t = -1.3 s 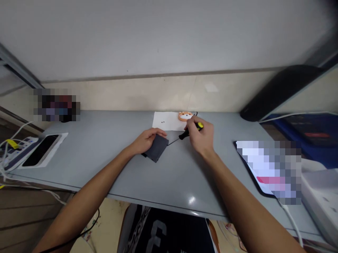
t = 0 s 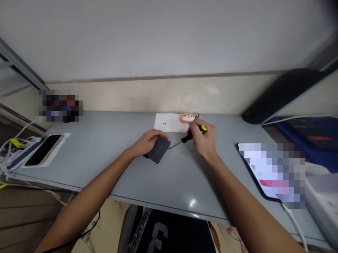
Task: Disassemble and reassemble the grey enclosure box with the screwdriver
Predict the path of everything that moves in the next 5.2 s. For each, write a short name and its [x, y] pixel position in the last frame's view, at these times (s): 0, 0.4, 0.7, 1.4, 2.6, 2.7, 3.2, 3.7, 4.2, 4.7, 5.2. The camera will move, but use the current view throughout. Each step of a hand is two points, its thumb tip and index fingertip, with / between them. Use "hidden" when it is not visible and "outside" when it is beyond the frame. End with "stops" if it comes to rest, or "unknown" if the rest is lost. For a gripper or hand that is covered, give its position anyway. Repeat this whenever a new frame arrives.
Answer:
black and yellow screwdriver: [189, 137] [178, 145] [178, 145] [194, 134] [202, 130] [203, 131] [208, 127] [205, 129] [203, 130] [203, 129] [209, 130]
grey enclosure cover with red lettering: [158, 149] [159, 149] [158, 149] [160, 149] [159, 149] [158, 150] [156, 149] [156, 149] [156, 149] [156, 151] [169, 148]
left hand: [158, 137]/[168, 140] [157, 137]/[167, 139] [157, 137]/[167, 139] [171, 149]/[172, 146] [170, 145]/[170, 145] [167, 139]/[167, 140] [164, 122]/[164, 122] [167, 126]/[167, 128] [167, 127]/[167, 127] [158, 140]/[162, 138] [162, 139]/[166, 136]
right hand: [192, 124]/[190, 134] [177, 131]/[177, 142] [177, 131]/[178, 143] [198, 121]/[195, 131] [208, 117]/[203, 127] [210, 116]/[204, 125] [218, 115]/[211, 123] [213, 116]/[206, 125] [210, 116]/[205, 125] [210, 116]/[204, 126] [216, 115]/[211, 125]

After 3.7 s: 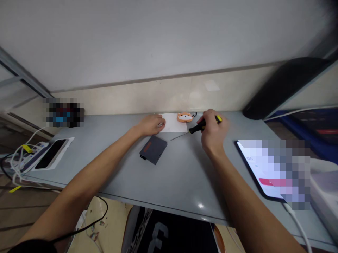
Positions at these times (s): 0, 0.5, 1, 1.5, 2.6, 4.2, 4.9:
black and yellow screwdriver: [198, 127] [196, 129] [196, 128] [202, 129] [187, 141] [175, 143] [181, 138]
grey enclosure cover with red lettering: [154, 150] [154, 150] [154, 151] [167, 148] [170, 146] [168, 146] [178, 147]
left hand: [164, 127]/[164, 128] [164, 127]/[164, 127] [154, 141]/[159, 139] [159, 140]/[163, 137] [172, 159]/[171, 137] [173, 159]/[174, 135] [170, 164]/[174, 133]
right hand: [205, 114]/[199, 123] [203, 114]/[197, 124] [202, 114]/[197, 124] [208, 113]/[203, 123] [186, 127]/[189, 137] [170, 136]/[176, 147] [183, 125]/[186, 137]

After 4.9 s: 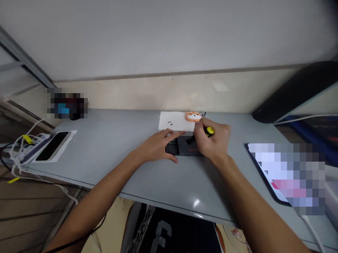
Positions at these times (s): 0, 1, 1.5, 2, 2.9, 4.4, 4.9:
black and yellow screwdriver: [195, 138] [197, 137] [198, 136] [200, 132] [205, 127] [189, 128] [189, 129]
grey enclosure cover with red lettering: [191, 146] [202, 147] stops
left hand: [178, 164]/[185, 132] [175, 154]/[182, 136] [179, 152]/[185, 140] [175, 142]/[176, 143] [173, 134]/[173, 137] [167, 130]/[167, 137] [168, 131]/[169, 138]

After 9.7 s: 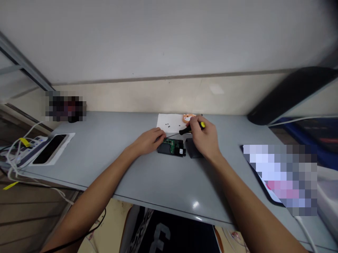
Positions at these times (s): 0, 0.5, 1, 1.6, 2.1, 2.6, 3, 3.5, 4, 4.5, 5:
black and yellow screwdriver: [185, 131] [191, 128] [206, 122] [210, 122] [201, 123] [203, 122] [204, 121] [204, 122] [205, 122] [206, 122] [214, 120]
green circuit board: [175, 147] [175, 147] [175, 147] [175, 147] [176, 146] [176, 143] [180, 144] [186, 172] [185, 173] [181, 165] [180, 164]
left hand: [165, 137]/[166, 141] [167, 136]/[167, 138] [173, 128]/[173, 129] [178, 126]/[177, 126] [180, 155]/[181, 139] [179, 152]/[181, 135] [183, 156]/[186, 137] [193, 185]/[193, 166] [190, 188]/[192, 167] [185, 178]/[187, 160] [184, 174]/[187, 159]
right hand: [192, 118]/[188, 128] [200, 115]/[194, 125] [218, 113]/[209, 120] [224, 112]/[214, 119] [212, 113]/[204, 121] [216, 113]/[207, 120] [218, 113]/[208, 120] [218, 115]/[209, 120] [219, 115]/[209, 120] [219, 118]/[211, 120] [228, 116]/[220, 118]

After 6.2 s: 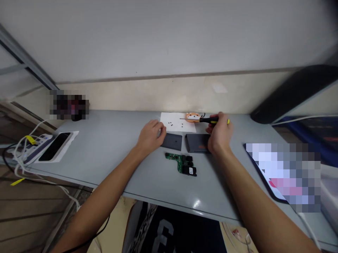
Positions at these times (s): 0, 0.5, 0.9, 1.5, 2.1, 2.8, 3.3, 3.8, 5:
left hand: [165, 128]/[163, 133] [162, 130]/[160, 136] [159, 132]/[156, 137] [160, 132]/[157, 137] [160, 132]/[157, 138] [160, 132]/[158, 138] [161, 132]/[158, 138] [163, 130]/[158, 138] [163, 130]/[158, 138]

